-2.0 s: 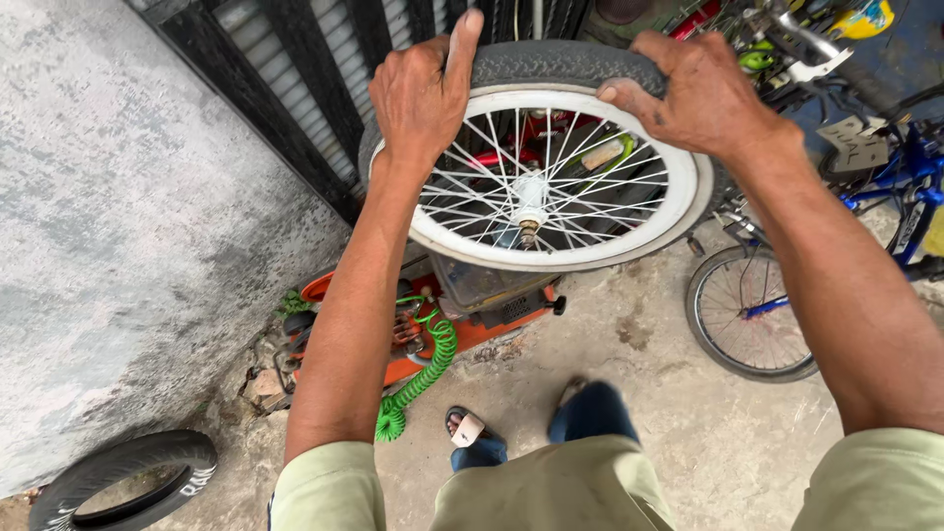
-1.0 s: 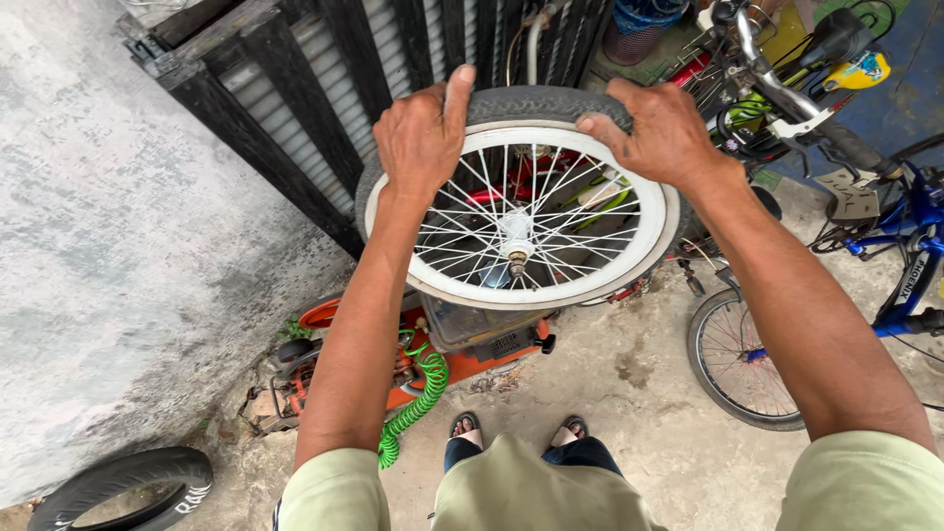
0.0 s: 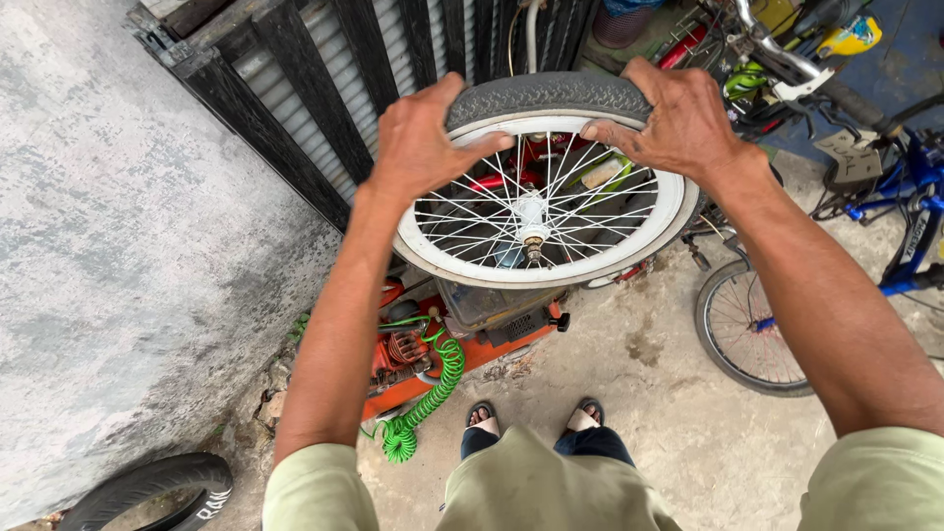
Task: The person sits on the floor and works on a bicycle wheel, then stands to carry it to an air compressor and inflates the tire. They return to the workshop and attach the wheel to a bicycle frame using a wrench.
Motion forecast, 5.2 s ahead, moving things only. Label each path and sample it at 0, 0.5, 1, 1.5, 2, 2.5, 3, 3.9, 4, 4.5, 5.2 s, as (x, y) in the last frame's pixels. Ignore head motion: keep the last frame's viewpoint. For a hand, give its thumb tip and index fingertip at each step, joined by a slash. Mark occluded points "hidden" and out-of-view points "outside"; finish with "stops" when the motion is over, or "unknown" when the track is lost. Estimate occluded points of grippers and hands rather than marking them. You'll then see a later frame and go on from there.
white-rimmed bicycle wheel with black tire: (537, 189) (582, 208) (875, 320) outside outside outside outside outside outside outside outside
left hand: (508, 142)/(465, 108) (535, 178)/(505, 124) (885, 292)/(853, 222) outside outside outside outside outside outside outside outside
right hand: (584, 136)/(627, 101) (685, 197)/(718, 154) outside outside outside outside outside outside outside outside outside

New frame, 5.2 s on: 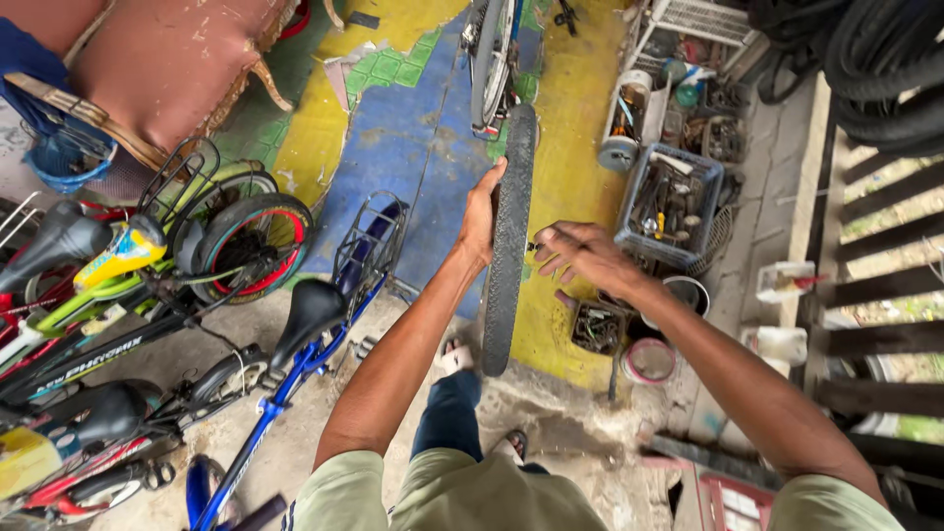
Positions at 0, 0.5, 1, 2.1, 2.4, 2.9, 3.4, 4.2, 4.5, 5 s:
white-rimmed bicycle wheel with black tire: (509, 239) (479, 145) (439, 8) outside outside outside outside outside outside outside
left hand: (502, 155)/(524, 175) (467, 54)/(491, 79) outside outside outside outside outside outside outside outside
right hand: (548, 236)/(538, 245) (512, 150)/(512, 162) (517, 60)/(516, 68) outside outside outside outside outside outside outside

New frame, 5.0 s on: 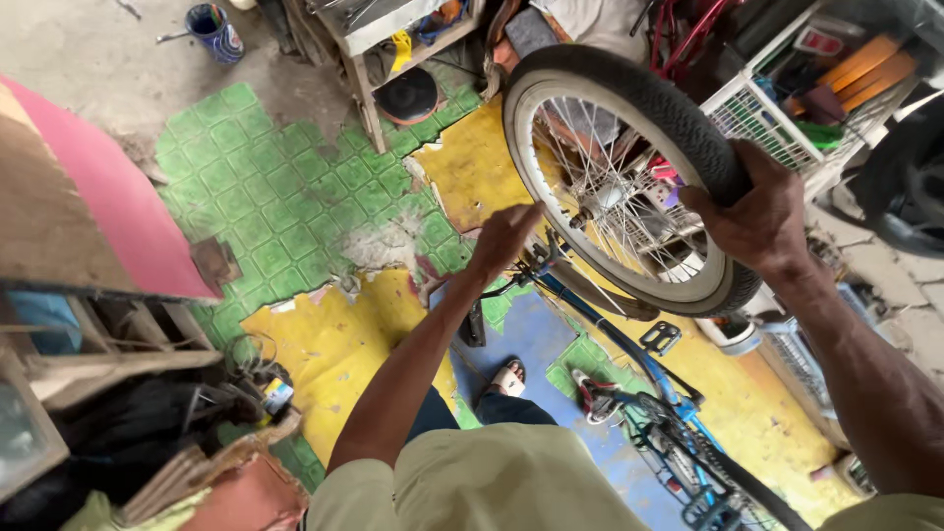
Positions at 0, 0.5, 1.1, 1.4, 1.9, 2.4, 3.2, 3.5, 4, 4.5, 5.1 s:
white-rimmed bicycle wheel with black tire: (631, 183) (603, 185) (586, 189) (583, 187) (590, 182) (596, 183) (584, 179) (573, 174) (572, 175) (598, 164) (598, 166)
left hand: (540, 208)/(539, 212) (551, 219)/(547, 221) (547, 232)/(546, 234) (543, 233)/(543, 237) (547, 229)/(548, 234) (521, 241)/(522, 244) (509, 251)/(511, 256) (505, 254)/(506, 259) (532, 233)/(534, 244) (527, 247)/(529, 256) (535, 220)/(540, 224)
right hand: (688, 195)/(714, 159) (641, 192)/(660, 159) (607, 188)/(621, 156) (599, 184)/(616, 155) (610, 182)/(624, 152) (620, 194)/(636, 158) (617, 189)/(631, 154) (605, 184)/(619, 148) (592, 179)/(605, 150) (623, 180)/(638, 145) (617, 178)/(630, 150)

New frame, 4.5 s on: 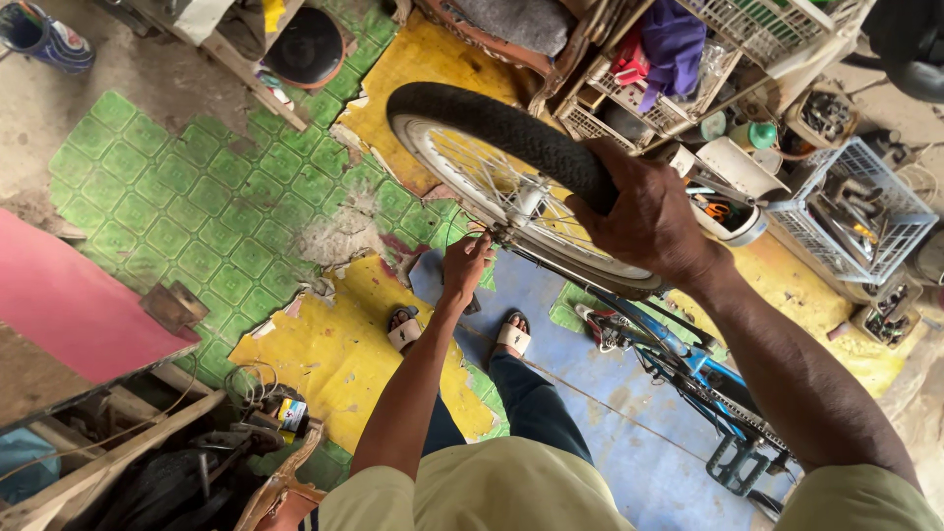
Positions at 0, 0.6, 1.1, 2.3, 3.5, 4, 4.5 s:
white-rimmed bicycle wheel with black tire: (531, 186) (532, 186) (521, 181) (511, 177) stops
left hand: (487, 235)/(492, 241) (485, 212)/(493, 210) (488, 215)/(492, 222) (480, 202)/(489, 205) (480, 198)/(486, 205) (480, 197)/(488, 203) (495, 222)/(493, 220)
right hand: (569, 200)/(578, 149) (561, 197)/(569, 154) (541, 178)/(549, 143) (522, 156)/(532, 118) (522, 161)/(532, 116) (523, 159)/(541, 123) (527, 159)/(536, 106)

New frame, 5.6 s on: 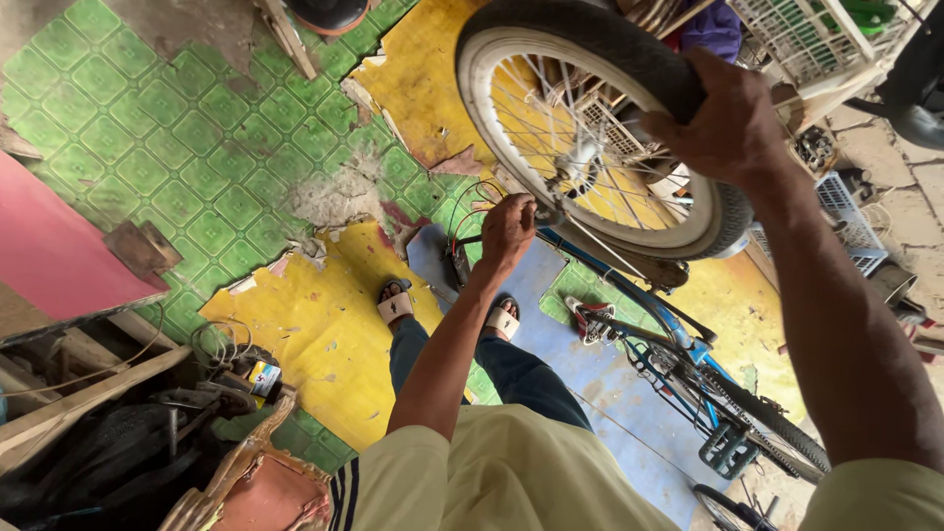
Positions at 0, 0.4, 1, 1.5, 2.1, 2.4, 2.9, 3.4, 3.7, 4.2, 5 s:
white-rimmed bicycle wheel with black tire: (602, 136) (591, 123) (585, 157) (563, 170) (565, 192) (560, 195) (567, 186) (587, 176) (597, 174) (608, 173) (630, 190)
left hand: (532, 203)/(532, 201) (527, 189)/(525, 187) (571, 189)/(547, 170) (557, 191)/(538, 177) (546, 220)/(534, 188) (540, 221)/(527, 202) (539, 208)/(532, 207) (559, 208)/(554, 209) (563, 204)/(558, 205) (576, 204)/(570, 206) (539, 187)/(536, 184)
right hand: (648, 119)/(672, 73) (651, 114)/(681, 82) (626, 146)/(636, 130) (580, 137)/(574, 134) (592, 149)/(580, 154) (584, 152)/(575, 152) (590, 147)/(580, 149) (616, 137)/(608, 162) (655, 142)/(610, 151) (652, 140)/(618, 145) (659, 177)/(641, 180)

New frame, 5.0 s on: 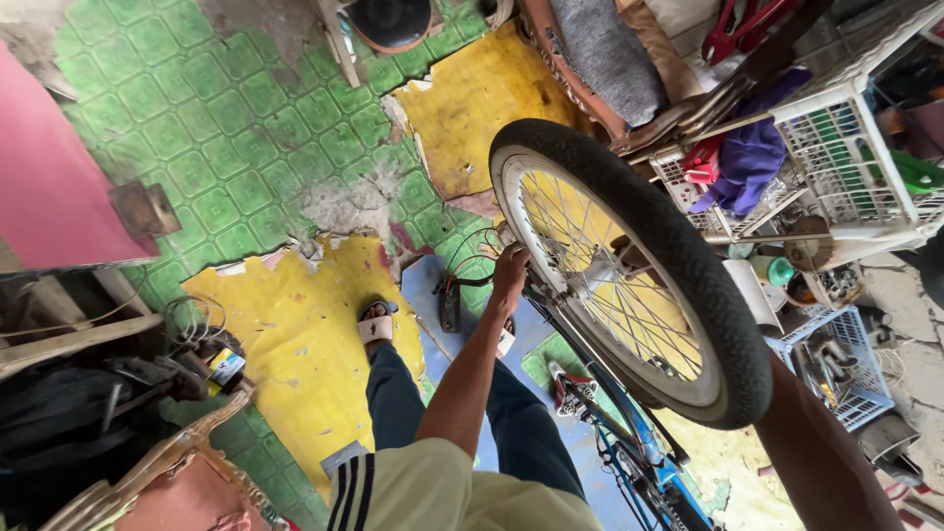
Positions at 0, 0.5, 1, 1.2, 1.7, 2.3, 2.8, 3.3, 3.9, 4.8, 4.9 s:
white-rimmed bicycle wheel with black tire: (619, 271) (629, 274) (637, 254) (641, 262) (603, 251) (645, 261) (640, 267) (618, 261) (599, 256) (592, 257) (580, 251)
left hand: (529, 244)/(529, 239) (515, 226)/(531, 229) (500, 244)/(503, 245) (508, 242)/(504, 233) (541, 166)/(517, 147) (690, 285)/(683, 152) (712, 302)/(704, 162) (670, 277)/(677, 153) (616, 250)/(633, 137) (568, 233)/(593, 195) (566, 244)/(584, 208)
right hand: (651, 266)/(633, 264) (669, 274)/(647, 272) (660, 249)/(633, 249) (661, 249)/(633, 248) (641, 223)/(609, 221) (709, 229)/(672, 221) (689, 341)/(721, 305) (674, 318)/(718, 303) (663, 291)/(704, 276) (617, 284)/(675, 294) (610, 282)/(668, 287)

